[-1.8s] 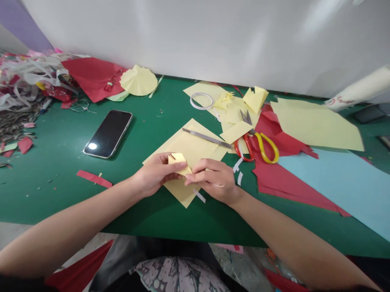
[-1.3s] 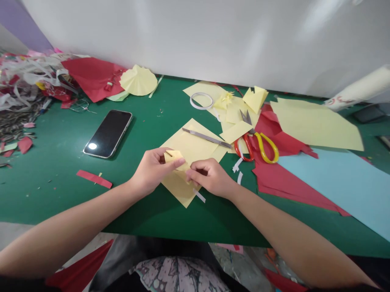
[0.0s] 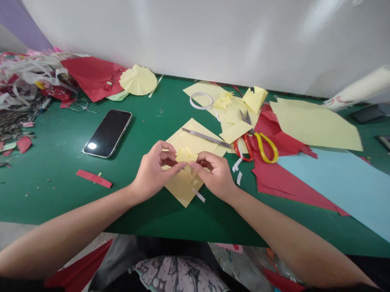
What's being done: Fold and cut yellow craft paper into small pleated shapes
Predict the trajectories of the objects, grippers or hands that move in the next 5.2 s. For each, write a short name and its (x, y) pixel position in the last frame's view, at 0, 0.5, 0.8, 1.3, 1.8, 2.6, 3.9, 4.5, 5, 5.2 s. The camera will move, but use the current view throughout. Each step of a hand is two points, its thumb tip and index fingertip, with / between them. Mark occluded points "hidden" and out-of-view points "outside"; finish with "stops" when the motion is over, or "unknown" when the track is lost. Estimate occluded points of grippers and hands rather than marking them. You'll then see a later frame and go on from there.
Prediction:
left hand: (185, 163)/(175, 154) (188, 164)/(186, 161) (188, 165)/(184, 167) (190, 168)/(184, 165) (190, 170)/(186, 177) (191, 174)/(185, 182) (189, 171)/(184, 176) (178, 159)/(172, 174) (179, 165)/(182, 152) (180, 171)/(184, 162)
right hand: (189, 163)/(196, 168) (190, 165)/(190, 166) (189, 165)/(190, 163) (194, 161)/(200, 167) (186, 167)/(188, 167) (186, 173)/(193, 174) (194, 160)/(207, 172) (188, 172)/(193, 153) (190, 163)/(196, 164) (193, 164)/(199, 166)

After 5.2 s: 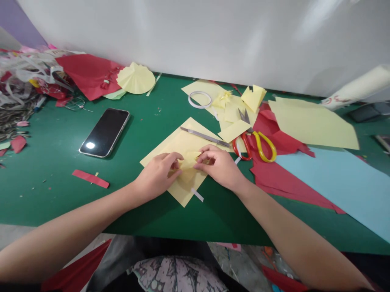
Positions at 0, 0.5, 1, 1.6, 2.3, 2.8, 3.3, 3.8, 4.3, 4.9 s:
left hand: (179, 170)/(182, 162) (182, 171)/(183, 171) (184, 172)/(187, 172) (184, 170)/(186, 170) (182, 169)/(182, 168) (186, 169)/(183, 172) (185, 174)/(183, 174) (184, 174)/(182, 173) (184, 177)/(175, 180) (183, 175)/(183, 174)
right hand: (192, 164)/(197, 166) (194, 166)/(202, 164) (196, 169)/(197, 163) (195, 169)/(196, 164) (193, 164)/(192, 163) (186, 162)/(191, 164) (183, 164)/(194, 166) (185, 165)/(194, 166) (185, 164)/(194, 166) (187, 162)/(192, 166)

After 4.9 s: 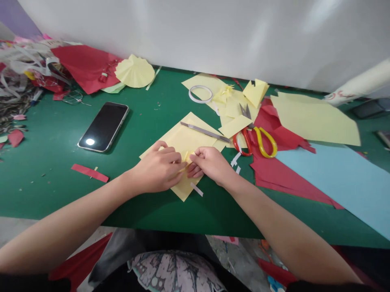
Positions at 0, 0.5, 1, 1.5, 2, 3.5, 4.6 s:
left hand: (183, 169)/(183, 169) (183, 163)/(177, 170) (178, 172)/(165, 177) (183, 173)/(171, 177) (183, 175)/(174, 178) (177, 170)/(172, 178) (181, 180)/(182, 175)

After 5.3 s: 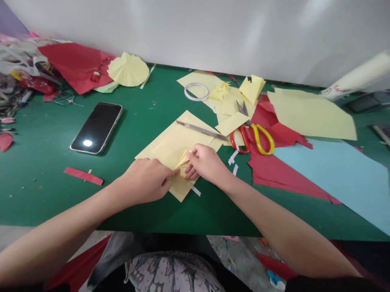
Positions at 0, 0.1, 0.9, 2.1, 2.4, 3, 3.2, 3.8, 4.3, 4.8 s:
left hand: (167, 176)/(172, 174) (168, 175)/(173, 175) (174, 175)/(177, 168) (173, 177)/(179, 166) (172, 178)/(178, 167) (176, 177)/(177, 167) (173, 177)/(178, 167) (176, 177)/(178, 170) (175, 177)/(176, 171) (175, 177)/(181, 170)
right hand: (186, 153)/(191, 158) (187, 153)/(190, 158) (186, 154)/(190, 158) (197, 181)/(181, 160) (201, 181)/(181, 159) (216, 166)/(200, 141) (201, 176)/(183, 155) (209, 176)/(190, 153) (209, 160)/(204, 143) (188, 163)/(185, 155)

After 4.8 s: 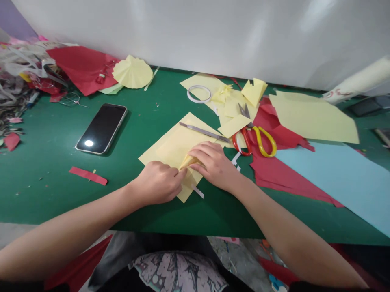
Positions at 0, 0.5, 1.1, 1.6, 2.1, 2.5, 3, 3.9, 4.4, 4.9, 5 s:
left hand: (179, 178)/(184, 172) (177, 179)/(186, 168) (177, 180)/(186, 168) (179, 172)/(181, 169) (178, 174)/(185, 165) (181, 174)/(177, 173) (182, 170)/(181, 167) (184, 179)/(190, 171) (184, 179)/(193, 173) (185, 186)/(197, 179) (186, 188)/(197, 181)
right hand: (191, 164)/(188, 157) (195, 161)/(190, 162) (194, 159)/(189, 163) (192, 161)/(188, 164) (192, 164)/(191, 163) (194, 159)/(196, 158) (194, 162)/(193, 158) (199, 160)/(194, 151) (197, 160)/(198, 157) (196, 163)/(198, 162) (196, 163)/(199, 162)

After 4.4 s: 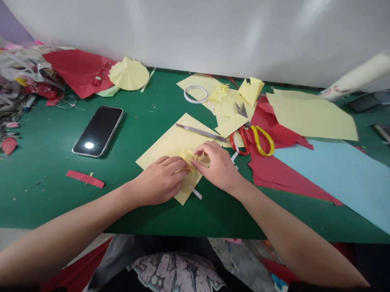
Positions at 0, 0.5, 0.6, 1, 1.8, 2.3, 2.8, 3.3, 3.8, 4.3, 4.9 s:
left hand: (181, 180)/(190, 174) (182, 187)/(194, 180) (183, 189)/(194, 182) (182, 181)/(191, 176) (182, 181)/(189, 174) (180, 177)/(189, 170) (176, 173)/(185, 169) (180, 180)/(188, 177) (181, 187)/(191, 183) (181, 184)/(188, 182) (179, 187)/(188, 182)
right hand: (194, 161)/(194, 157) (193, 163)/(195, 162) (193, 163)/(196, 162) (193, 163)/(196, 164) (194, 161)/(195, 163) (196, 167)/(195, 173) (194, 172)/(194, 177) (195, 163)/(189, 164) (194, 163)/(187, 166) (188, 163)/(186, 167) (186, 162)/(189, 163)

